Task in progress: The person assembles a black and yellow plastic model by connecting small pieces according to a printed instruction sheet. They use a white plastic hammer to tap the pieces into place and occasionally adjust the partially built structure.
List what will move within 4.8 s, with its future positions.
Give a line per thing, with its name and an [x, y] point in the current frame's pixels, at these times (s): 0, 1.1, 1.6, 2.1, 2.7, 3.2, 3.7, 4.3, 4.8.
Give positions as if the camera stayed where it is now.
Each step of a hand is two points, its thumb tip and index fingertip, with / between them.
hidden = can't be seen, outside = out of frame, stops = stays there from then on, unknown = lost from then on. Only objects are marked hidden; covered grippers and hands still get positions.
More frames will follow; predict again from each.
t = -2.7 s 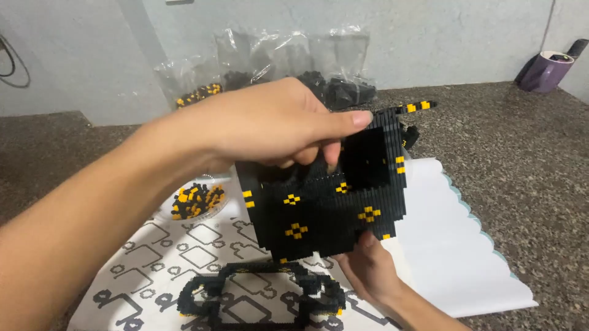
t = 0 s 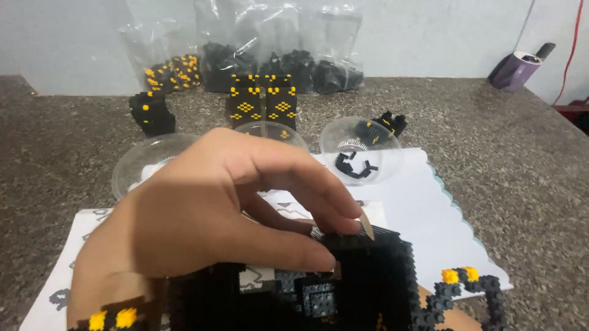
black and yellow box-shaped brick model with handles: [294, 290] hidden [313, 178] [315, 164] [209, 145] [501, 200] [500, 195] [491, 182] [477, 186]
left hand: [326, 269]/[347, 222] [186, 111]/[201, 115] [243, 129]/[245, 127] [243, 160]/[266, 137] [217, 181]/[196, 123] [528, 211]/[462, 172] [522, 236]/[474, 165] [494, 226]/[439, 152] [349, 220]/[354, 200]

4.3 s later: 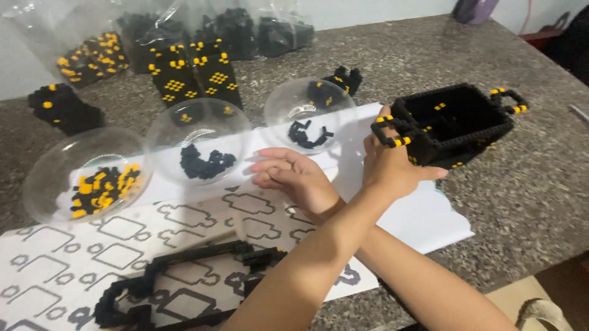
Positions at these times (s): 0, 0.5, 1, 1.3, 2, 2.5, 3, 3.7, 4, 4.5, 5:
black and yellow box-shaped brick model with handles: [451, 129] [440, 136] stops
small black brick: hidden hidden hidden hidden [233, 204] [254, 181] [260, 171] [259, 170] [257, 172] [252, 180] [239, 200]
left hand: [444, 179]/[385, 106] [275, 203]/[275, 179] [222, 204]/[209, 175] [234, 214]/[237, 197] [221, 212]/[226, 199] [211, 205]/[208, 194] [213, 197]/[213, 186] [205, 196]/[210, 179] [209, 199]/[212, 186] [216, 203]/[219, 192] [222, 207]/[220, 196]
right hand: [271, 170]/[259, 153] [259, 197]/[234, 173] [251, 188]/[240, 150] [244, 214]/[228, 174] [240, 213]/[231, 207] [258, 184]/[253, 181] [260, 178]/[256, 177] [265, 173]/[256, 162] [264, 175]/[256, 163] [261, 185]/[254, 171] [258, 202]/[251, 191]

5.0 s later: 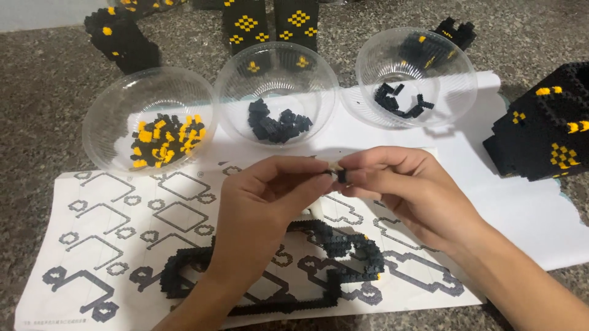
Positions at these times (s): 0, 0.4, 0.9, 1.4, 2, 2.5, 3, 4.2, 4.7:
small black brick: [341, 176] [339, 179] [341, 182] [344, 185] [344, 186] [342, 188] [339, 187] [357, 211] [361, 228]
left hand: [329, 184]/[326, 169] [329, 184]/[320, 169] [334, 190]/[323, 172] [335, 194]/[325, 173] [334, 196]/[324, 173] [334, 195]/[323, 178] [333, 195]/[320, 173] [362, 207]/[362, 197] [355, 230]/[358, 219]
right hand: [357, 180]/[346, 164] [354, 184]/[345, 158] [358, 185]/[349, 162] [362, 186]/[352, 163] [360, 188]/[350, 163] [358, 189]/[349, 167] [353, 189]/[342, 168] [362, 218]/[363, 199] [393, 172]/[380, 173]

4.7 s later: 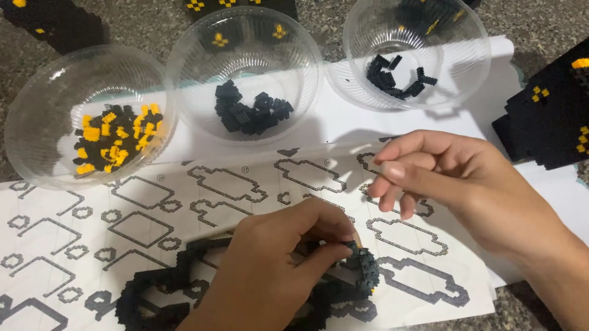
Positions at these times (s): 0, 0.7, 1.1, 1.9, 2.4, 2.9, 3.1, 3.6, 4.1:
left hand: [343, 248]/[346, 236] [346, 258]/[345, 247] [347, 253]/[346, 252] [346, 252]/[344, 254] [345, 256]/[346, 257] [341, 267]/[354, 252] [346, 269]/[355, 259] [348, 263]/[353, 267] [351, 265]/[352, 271]
right hand: [388, 171]/[373, 171] [371, 267]/[355, 240] [370, 293]/[336, 229] [371, 293]/[331, 219] [370, 292]/[328, 217] [366, 292]/[326, 223] [366, 292]/[324, 224] [365, 291]/[338, 236] [369, 296]/[330, 223]

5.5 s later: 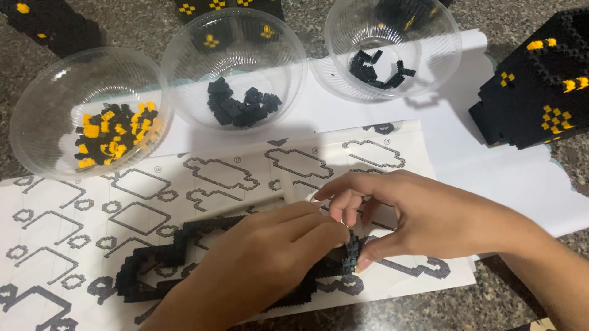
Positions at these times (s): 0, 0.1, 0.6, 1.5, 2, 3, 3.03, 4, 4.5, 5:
white plastic hammer: [274, 197] [274, 197] [282, 189] [297, 174] [388, 192] [417, 198] [405, 205] [401, 220] [401, 222] [386, 220]
flat black brick frame: [237, 264] [237, 264] [239, 265] [227, 278] stops
left hand: [338, 239]/[332, 246] [339, 239]/[328, 252] [315, 242]/[327, 217] [272, 190]/[279, 186] [317, 238]/[315, 200] [309, 218]/[267, 241] [308, 218]/[268, 242] [309, 219]/[285, 239] [309, 218]/[278, 238] [309, 220]/[282, 241]
right hand: [355, 268]/[317, 202] [355, 267]/[318, 202] [355, 269]/[324, 212] [353, 258]/[319, 199] [431, 232]/[407, 211] [448, 238]/[423, 203] [445, 244]/[420, 205] [450, 257]/[431, 213] [453, 254]/[424, 216] [443, 250]/[420, 207]

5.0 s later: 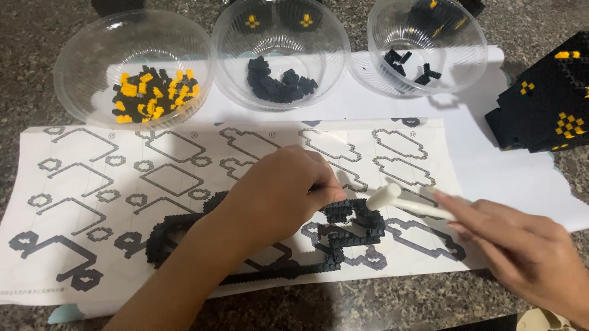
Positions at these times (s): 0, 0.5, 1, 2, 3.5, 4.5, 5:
white plastic hammer: [410, 204] [409, 199] [406, 198] [438, 182] [464, 19] [456, 41] [449, 44]
flat black brick frame: [266, 237] [265, 237] [265, 238] [268, 233] [278, 230] [285, 229] [285, 229]
left hand: [345, 193]/[317, 211] [343, 193]/[323, 210] [343, 193]/[318, 212] [352, 221]/[379, 179] [358, 208]/[369, 199] unknown
right hand: [464, 233]/[448, 191] [463, 230]/[443, 188] [461, 227]/[441, 186] [473, 216]/[464, 182] [475, 78]/[460, 57] [466, 88]/[447, 68] [459, 88]/[444, 71]

